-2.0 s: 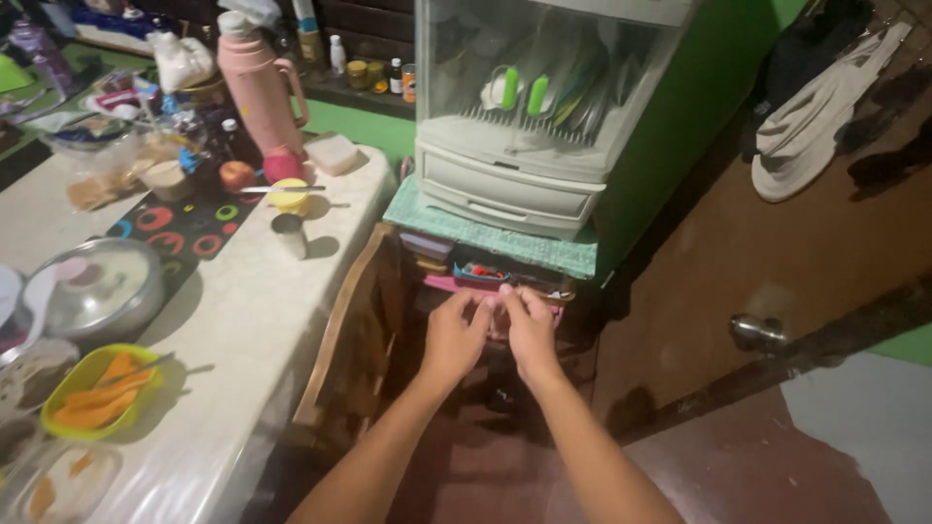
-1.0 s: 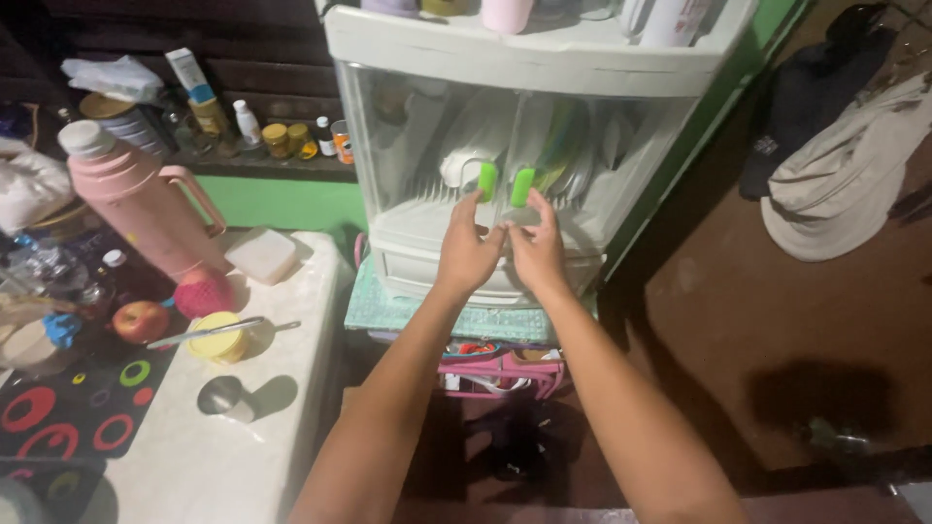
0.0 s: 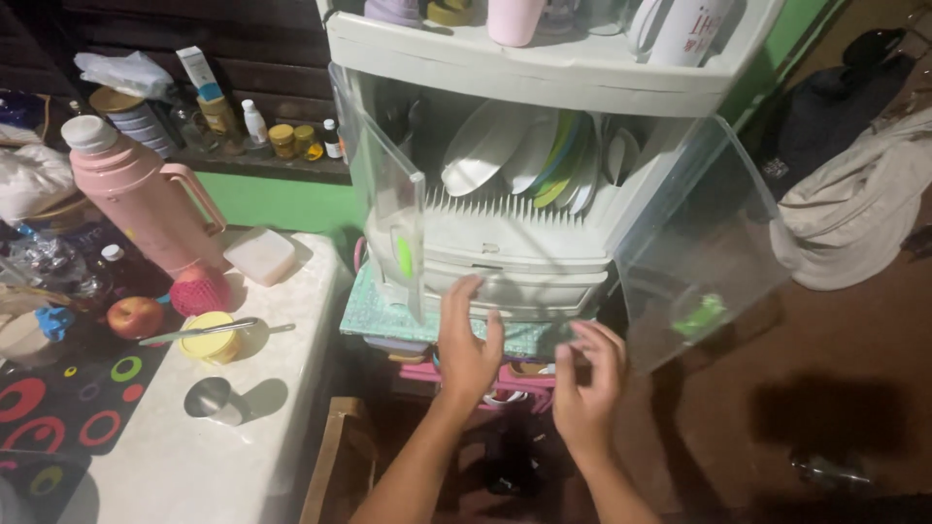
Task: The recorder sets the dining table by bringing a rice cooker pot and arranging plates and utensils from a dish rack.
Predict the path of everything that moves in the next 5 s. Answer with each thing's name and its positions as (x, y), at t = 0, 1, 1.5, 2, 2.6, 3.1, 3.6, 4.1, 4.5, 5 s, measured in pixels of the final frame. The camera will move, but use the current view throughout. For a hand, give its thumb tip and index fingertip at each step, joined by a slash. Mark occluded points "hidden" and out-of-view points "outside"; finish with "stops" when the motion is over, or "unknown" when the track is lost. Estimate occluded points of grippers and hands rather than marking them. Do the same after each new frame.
yellow divided cartoon plate: (530, 154) (530, 154) (530, 154) (531, 153) (537, 157) (544, 168) (572, 175) (572, 223) (514, 326) (252, 395)
left hand: (490, 313)/(477, 277) (502, 228)/(498, 214) (512, 199)/(506, 186) (515, 189)/(505, 180) (517, 189)/(499, 160) (517, 185)/(500, 160) (523, 191)/(503, 171) (536, 220)/(544, 216) (463, 329)/(473, 319) (170, 446)/(199, 414)
right hand: (562, 348)/(575, 325) (523, 207)/(525, 202) (529, 170)/(540, 165) (533, 168)/(542, 172) (534, 165)/(535, 168) (554, 169)/(554, 177) (584, 200)/(587, 196) (591, 275)/(599, 266) (549, 396)/(551, 384) (340, 372)/(340, 335)

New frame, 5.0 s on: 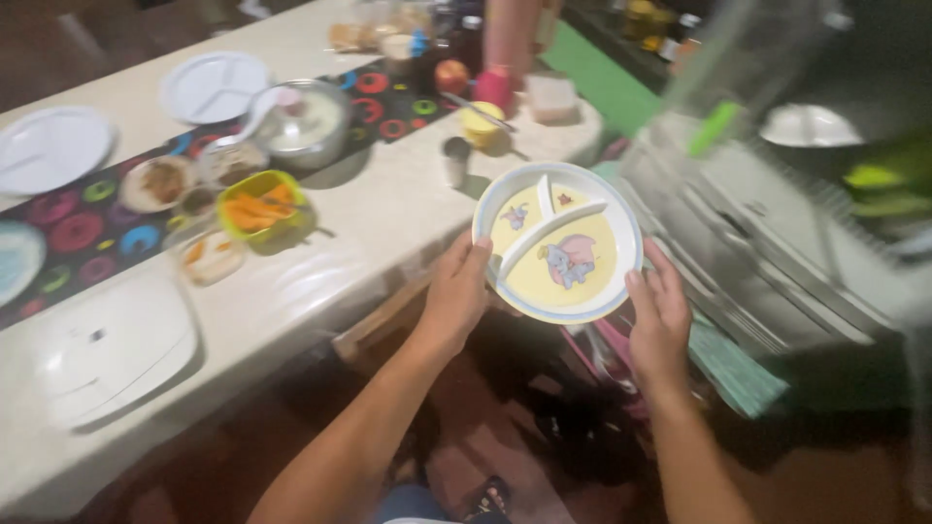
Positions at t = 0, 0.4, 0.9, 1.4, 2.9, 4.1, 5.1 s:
yellow divided cartoon plate: (558, 242) (438, 198) (433, 234) (424, 266) (424, 146) stops
left hand: (484, 238)/(503, 228) (362, 207)/(384, 203) (378, 246)/(393, 243) (377, 283)/(379, 280) (806, 259)/(810, 250) (782, 61)/(782, 51) (754, 28)/(756, 24)
right hand: (631, 274)/(643, 242) (494, 199)/(494, 186) (479, 224)/(480, 210) (468, 256)/(469, 245) (812, 252)/(798, 241) (804, 49)/(799, 44) (777, 26)/(774, 39)

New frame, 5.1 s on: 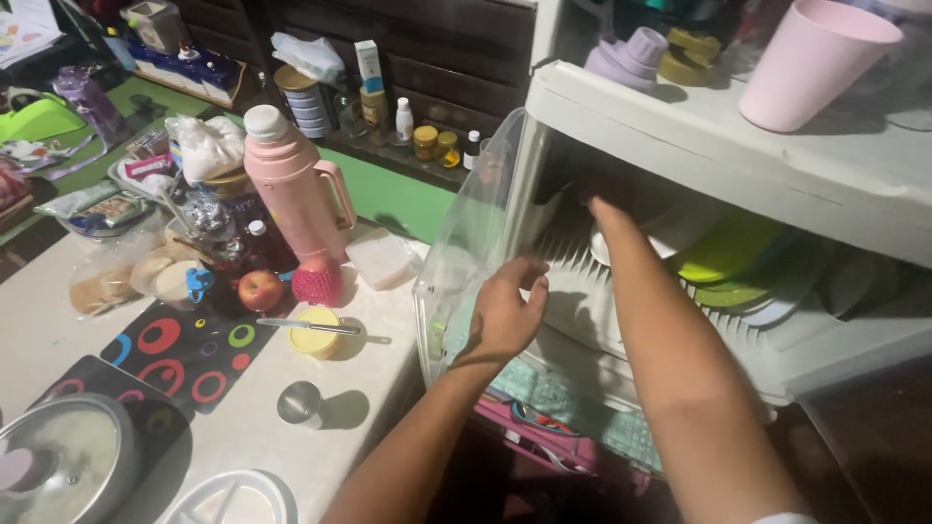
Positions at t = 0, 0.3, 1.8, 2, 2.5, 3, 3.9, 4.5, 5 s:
bunch of metal spoons: hidden hidden (556, 264) (545, 264) (555, 261) (522, 239) (546, 257) (560, 261) (544, 249)
left hand: (542, 281)/(543, 269) (539, 285)/(540, 274) (548, 282)/(558, 290) (541, 284)/(551, 290) (550, 274)/(563, 275) (515, 252)/(526, 254) (541, 274)/(555, 282) (553, 280)/(568, 288) (541, 273)/(553, 278)
right hand: (571, 180)/(575, 188) (586, 167)/(585, 183) (611, 215)/(599, 216) (615, 172)/(604, 171) (609, 186)/(615, 178) (654, 202)/(648, 203) (599, 174)/(606, 161) (632, 154)/(632, 147) (714, 212)/(708, 195)

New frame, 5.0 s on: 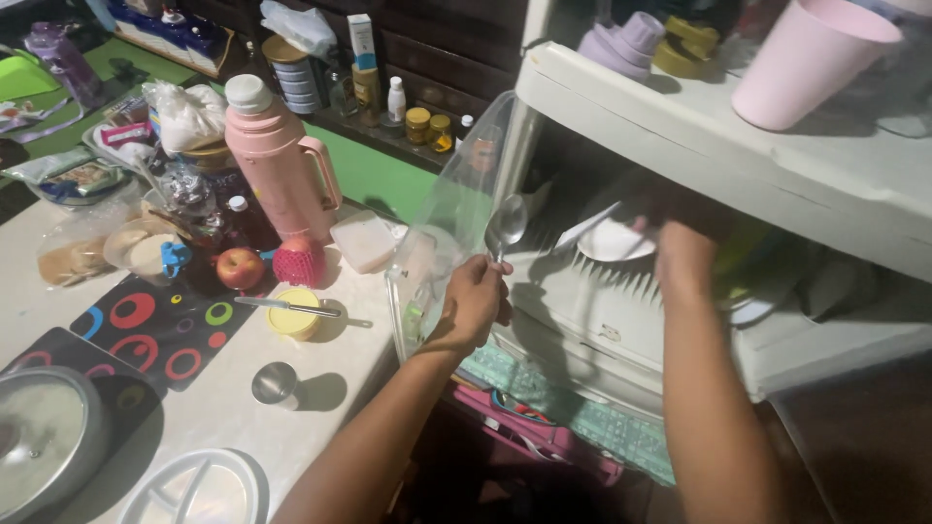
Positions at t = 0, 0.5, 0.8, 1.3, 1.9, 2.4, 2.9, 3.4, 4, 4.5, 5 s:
clear cabinet door with green handle: (449, 230) (449, 230) (449, 230) (449, 230) (449, 230) (449, 230) (359, 227) (486, 209) (583, 171) (576, 162) (562, 157)
bunch of metal spoons: (501, 242) (500, 259) (507, 264) (516, 267) (517, 275) (515, 291) (495, 368) (475, 440) (574, 380) (587, 375) (660, 405)
small pink-handled spoon: hidden hidden hidden (577, 165) (612, 226) (554, 299) hidden hidden hidden hidden hidden
left hand: (497, 266)/(509, 272) (495, 269)/(506, 276) (501, 281)/(512, 284) (507, 279)/(521, 288) (514, 290)/(527, 296) (518, 310)/(524, 310) (451, 373)/(458, 399) (476, 438)/(483, 452) (583, 392)/(584, 399) (586, 392)/(598, 393) (660, 419)/(667, 425)
right hand: (671, 207)/(666, 191) (531, 227)/(531, 238) (571, 179)/(581, 164) (606, 160)/(613, 160) (657, 193)/(655, 183) (543, 268)/(539, 262) (334, 361)/(383, 353) (463, 345)/(476, 341) (641, 298)/(645, 288) (655, 302)/(666, 288) (805, 472)/(803, 452)

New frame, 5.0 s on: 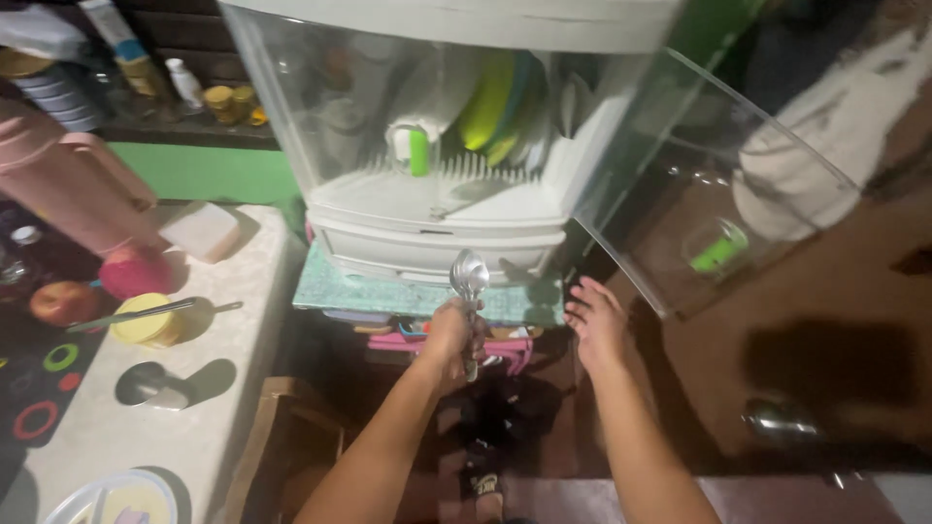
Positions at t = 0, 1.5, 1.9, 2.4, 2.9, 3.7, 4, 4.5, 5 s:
bunch of metal spoons: (469, 294) (338, 333) (273, 321) outside outside outside outside outside outside
left hand: (473, 304)/(480, 306) (346, 341)/(353, 343) (279, 336)/(287, 335) outside outside outside outside outside outside
right hand: (588, 291)/(585, 279) (415, 246)/(412, 254) (326, 320)/(328, 323) (54, 520)/(61, 520) outside outside outside outside outside

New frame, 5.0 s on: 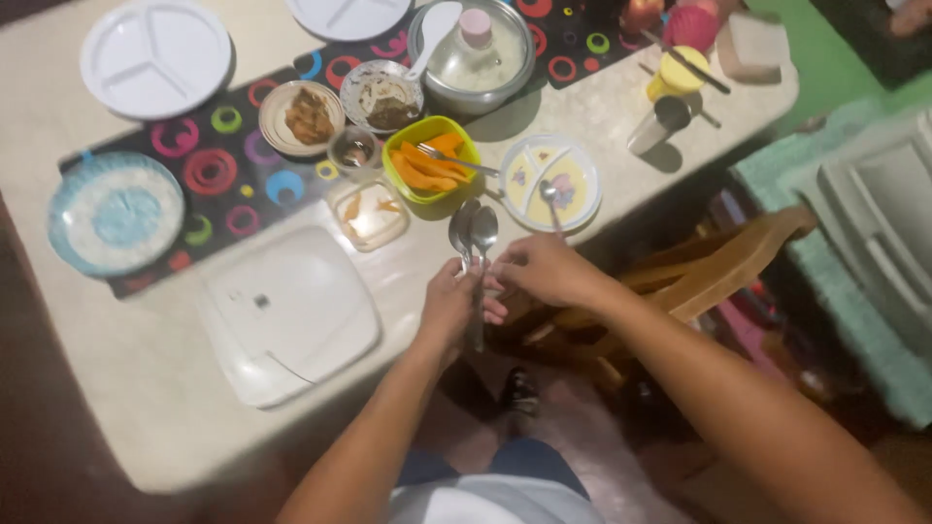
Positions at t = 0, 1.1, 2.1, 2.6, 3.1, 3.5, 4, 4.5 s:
bunch of metal spoons: (472, 250) (411, 372) (323, 373) (325, 367) (322, 361) (290, 354) (308, 315) (349, 322)
metal spoon: hidden outside (279, 418) (249, 426) outside stops
metal spoon: hidden hidden hidden hidden hidden (301, 351) (330, 349) (409, 391)
left hand: (477, 262)/(485, 265) (405, 392)/(424, 386) (319, 396)/(330, 395) (325, 389)/(330, 395) (316, 392)/(326, 389) (288, 375)/(293, 378) (293, 336)/(306, 342) (325, 336)/(342, 346)
right hand: (498, 269)/(508, 276) (459, 396)/(453, 397) (427, 359)/(435, 356) (407, 356)/(415, 351) (345, 390)/(347, 387) (293, 378)/(298, 371) (334, 351)/(331, 351) (417, 393)/(413, 393)

